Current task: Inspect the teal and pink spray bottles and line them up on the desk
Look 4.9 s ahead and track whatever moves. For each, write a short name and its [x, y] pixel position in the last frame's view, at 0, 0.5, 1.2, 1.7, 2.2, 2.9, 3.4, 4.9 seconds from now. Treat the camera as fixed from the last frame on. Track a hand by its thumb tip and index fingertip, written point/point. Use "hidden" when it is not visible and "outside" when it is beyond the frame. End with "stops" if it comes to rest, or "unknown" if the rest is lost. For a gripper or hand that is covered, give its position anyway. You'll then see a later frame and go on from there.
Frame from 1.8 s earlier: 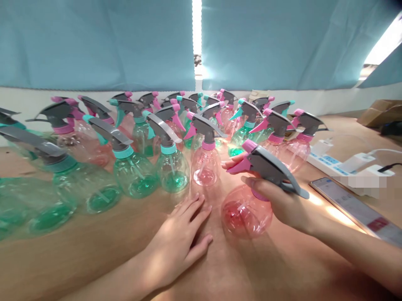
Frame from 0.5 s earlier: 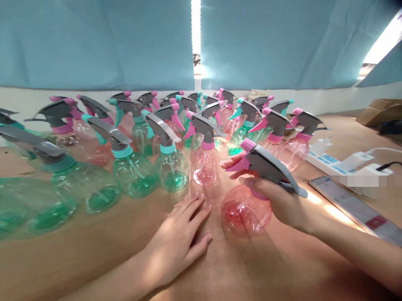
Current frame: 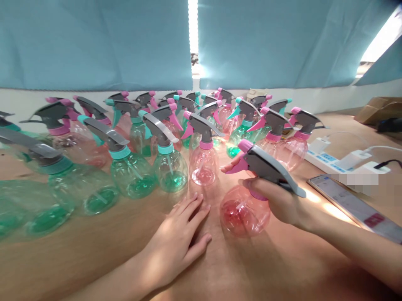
pink spray bottle with grey head: [248, 197] [250, 198] [251, 199] [255, 196] [257, 169] [236, 151] [238, 145] [238, 145]
pink spray bottle with grey head: [271, 143] [271, 143] [271, 143] [271, 143] [271, 143] [271, 143] [271, 143] [299, 239]
left hand: [207, 235]/[210, 208] [207, 234]/[210, 208] [207, 232]/[210, 207] [209, 227]/[209, 205] [222, 226]/[221, 206] [227, 225]/[228, 205] [236, 222]/[239, 207] [292, 268]/[268, 200]
right hand: [241, 179]/[230, 170] [244, 181]/[240, 180] [237, 179]/[235, 152] [249, 213]/[254, 180] [249, 175]/[257, 158] [229, 151]/[237, 139] [272, 157]/[272, 157] [301, 241]/[281, 188]

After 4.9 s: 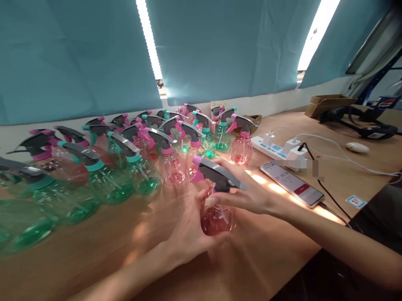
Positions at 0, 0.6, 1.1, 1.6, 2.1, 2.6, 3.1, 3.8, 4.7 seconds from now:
pink spray bottle with grey head: [218, 207] [198, 217] [179, 197] [180, 195] [182, 193] stops
left hand: [230, 233]/[215, 188] [208, 255]/[199, 200] [176, 233]/[177, 206] [176, 231]/[177, 204] [176, 230]/[177, 204] [175, 230]/[177, 205] stops

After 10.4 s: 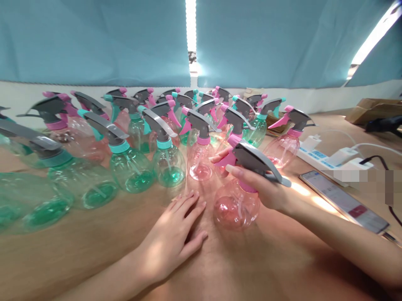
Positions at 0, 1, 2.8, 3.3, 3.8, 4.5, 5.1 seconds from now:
pink spray bottle with grey head: [239, 194] [240, 194] [245, 193] [245, 192] [246, 198] [276, 243] [312, 282]
right hand: [227, 169]/[222, 171] [226, 169]/[226, 173] [232, 166]/[226, 172] [236, 164]/[218, 165] [234, 166]/[217, 160] [244, 186]/[235, 189] [252, 206]/[246, 200]

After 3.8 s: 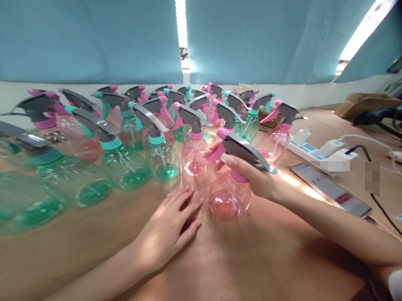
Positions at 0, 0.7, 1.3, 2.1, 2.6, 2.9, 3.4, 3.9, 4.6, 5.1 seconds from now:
pink spray bottle with grey head: [232, 186] [246, 210] [258, 226] [269, 202] [262, 149] [254, 143] [251, 139] stops
pink spray bottle with grey head: [278, 138] [278, 138] [278, 138] [278, 138] [278, 138] [278, 138] [278, 138] [278, 138] [286, 140] [273, 190]
left hand: [197, 221]/[202, 201] [197, 218]/[202, 201] [198, 217]/[201, 201] [211, 212]/[212, 198] [243, 204]/[246, 190] [248, 201]/[250, 187] [250, 200]/[251, 186] [250, 199]/[251, 185] [252, 195]/[254, 184] [262, 218]/[259, 169]
right hand: [223, 158]/[208, 154] [232, 176]/[225, 181] [238, 193]/[235, 190] [259, 207]/[252, 164] [253, 143]/[258, 137] [244, 135]/[261, 141] [242, 131]/[251, 132] [292, 133]/[296, 136] [275, 147]/[283, 145] [265, 210]/[269, 174]

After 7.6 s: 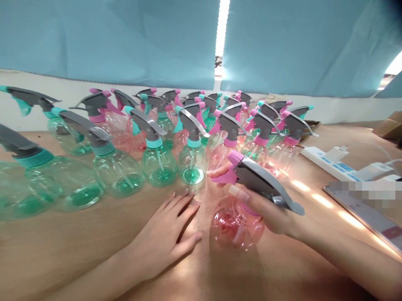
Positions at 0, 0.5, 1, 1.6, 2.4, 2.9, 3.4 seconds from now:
right hand: [228, 189]/[207, 173] [224, 189]/[205, 171] [223, 188]/[216, 179] [223, 189]/[220, 183] [227, 189]/[251, 196] [228, 186]/[212, 166] [227, 189]/[216, 168]

